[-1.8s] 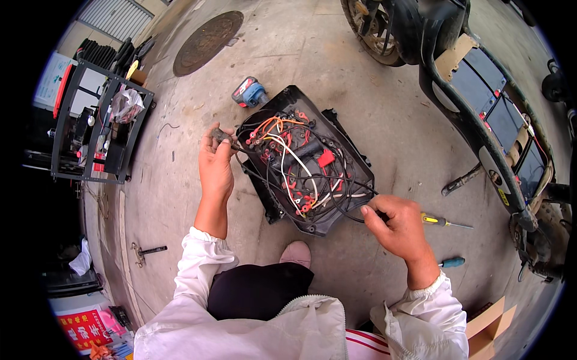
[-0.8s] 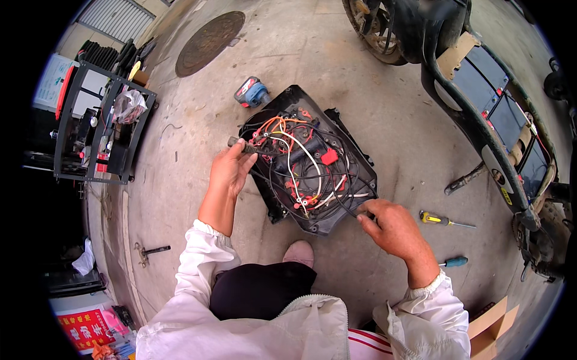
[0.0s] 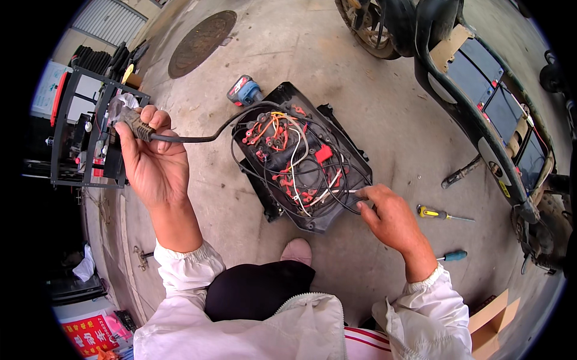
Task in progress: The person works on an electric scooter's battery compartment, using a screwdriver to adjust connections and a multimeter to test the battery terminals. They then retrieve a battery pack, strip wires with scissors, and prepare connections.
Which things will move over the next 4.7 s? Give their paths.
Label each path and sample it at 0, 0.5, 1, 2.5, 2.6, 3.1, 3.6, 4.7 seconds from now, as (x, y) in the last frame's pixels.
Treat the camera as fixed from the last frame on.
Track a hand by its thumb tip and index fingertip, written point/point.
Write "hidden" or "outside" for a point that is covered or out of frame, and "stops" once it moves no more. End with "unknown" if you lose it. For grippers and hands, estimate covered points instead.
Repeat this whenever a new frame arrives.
short black power cable with plug: (248, 109) (230, 116) (262, 73) (265, 115) (262, 109) (267, 115) (253, 117) (257, 106)
left hand: (115, 128)/(138, 110) (82, 156)/(91, 152) (161, 124)/(173, 118) (299, 222)/(288, 213) (299, 230)/(287, 220) (300, 209)/(291, 201) (287, 175)/(279, 173) (278, 165)/(274, 162)
right hand: (363, 206)/(364, 194) (349, 186)/(348, 173) (381, 178)/(370, 169) (377, 174)/(382, 165) (374, 175)/(376, 166) (399, 164)/(384, 158) (414, 162)/(396, 155) (413, 163)/(398, 162)

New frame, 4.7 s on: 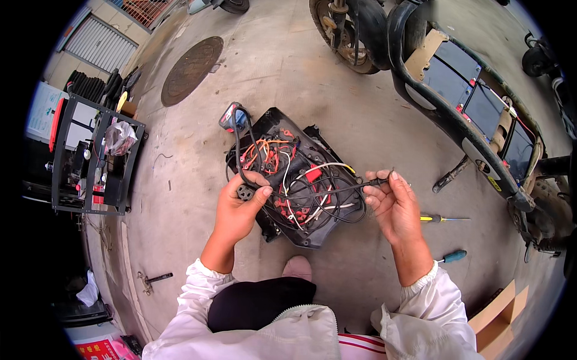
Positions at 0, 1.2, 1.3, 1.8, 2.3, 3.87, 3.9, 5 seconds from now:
short black power cable with plug: (246, 135) (250, 177) (247, 175) (245, 175) (282, 149) (171, 241) (189, 243) (168, 250)
left hand: (269, 188)/(265, 185) (186, 172)/(216, 161) (178, 174)/(210, 167) (171, 188)/(211, 193) (158, 177)/(173, 182) (207, 214)/(216, 213) (221, 219)/(229, 220) (183, 243)/(183, 242)
right hand: (397, 173)/(382, 174) (394, 176)/(382, 172) (396, 175)/(383, 171) (396, 175)/(385, 172) (466, 161)/(460, 158) (314, 275)/(314, 264) (316, 265)/(313, 253) (372, 192)/(361, 192)

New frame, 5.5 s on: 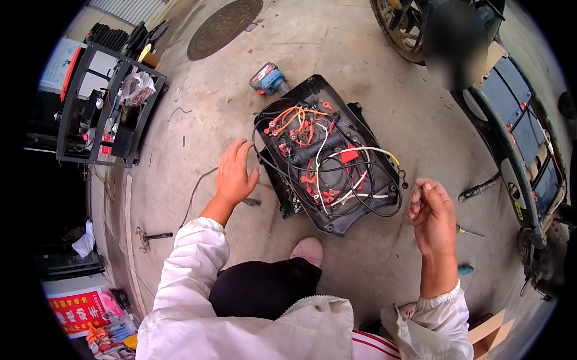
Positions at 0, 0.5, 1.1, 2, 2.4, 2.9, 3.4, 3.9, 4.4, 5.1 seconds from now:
long black power cable with plugs: (314, 187) (312, 183) (301, 171) (348, 270) (385, 192) (394, 156) (364, 128) (272, 118) (159, 149) (218, 176)
left hand: (256, 168)/(257, 148) (272, 173)/(283, 166) (265, 156)/(254, 143) (324, 247)/(337, 251) (304, 202)/(313, 194) (262, 155)/(262, 153) (205, 133)/(214, 145) (166, 141)/(176, 155) (126, 183)/(134, 188) (306, 160)/(304, 145)
right hand: (429, 184)/(418, 181) (423, 186)/(413, 184) (410, 188)/(400, 187) (366, 211)/(345, 208) (508, 181)/(491, 177) (554, 212)/(548, 210) (544, 201)/(538, 199) (489, 184)/(474, 179) (334, 241)/(324, 228) (377, 213)/(366, 211)

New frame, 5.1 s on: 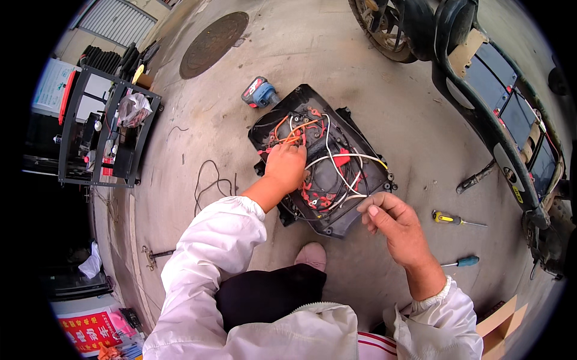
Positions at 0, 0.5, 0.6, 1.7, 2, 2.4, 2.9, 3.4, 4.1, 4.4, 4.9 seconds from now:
black throttle grip with cable: (311, 153) (253, 103) (244, 106) hidden (52, 99) (219, 145) (243, 166) stops
short white wire: (330, 156) (276, 70) (266, 76) (375, 158) (375, 158) (375, 158) (384, 144) (361, 183) (364, 173) (364, 165) (330, 190)
left hand: (303, 168)/(300, 154) (238, 109)/(265, 103) (227, 104)/(261, 105) unknown

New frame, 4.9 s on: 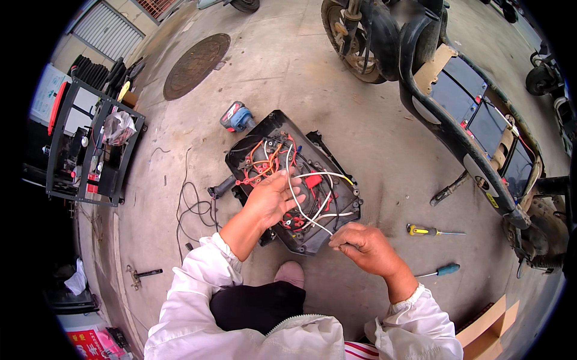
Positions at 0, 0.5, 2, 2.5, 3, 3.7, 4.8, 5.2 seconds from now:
short white wire: (299, 210) (299, 220) (350, 242) (392, 250) (380, 270) (377, 297) (377, 291) (364, 273)
left hand: (284, 170)/(294, 169) (294, 180)/(308, 176) (369, 202)/(374, 210) (418, 217)/(419, 222) (386, 247)/(387, 251) (411, 264)/(410, 264) (429, 262)/(428, 262) (425, 264)/(420, 263)
right hand: (340, 248)/(335, 245) (341, 233)/(337, 233) (398, 265)/(400, 264) (432, 233)/(430, 221) (442, 222)/(439, 224) (424, 267)/(424, 260) (440, 252)/(437, 256) (434, 255)/(438, 264)

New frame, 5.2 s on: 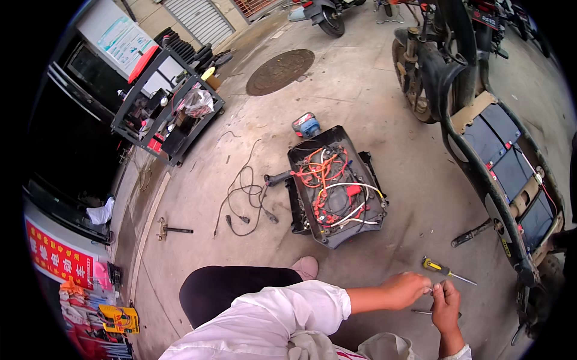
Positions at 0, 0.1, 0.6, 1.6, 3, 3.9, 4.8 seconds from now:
short white wire: (368, 285) (366, 279) (407, 280) (389, 282) stops
yellow and grey screwdriver: (445, 271) (445, 271) (445, 271) (449, 272) (550, 128) (541, 169) (478, 323)
left hand: (426, 291)/(421, 290) (423, 293)/(420, 292) (420, 269)/(418, 273) (427, 229)/(428, 217) (496, 164)/(492, 139) (495, 163)/(493, 138) (462, 173)/(465, 168)
right hand: (436, 284)/(437, 295) (433, 286)/(436, 297) (440, 283)/(439, 285) (440, 270)/(445, 269) (554, 136)/(557, 136) (548, 172)/(549, 172) (479, 335)/(485, 326)

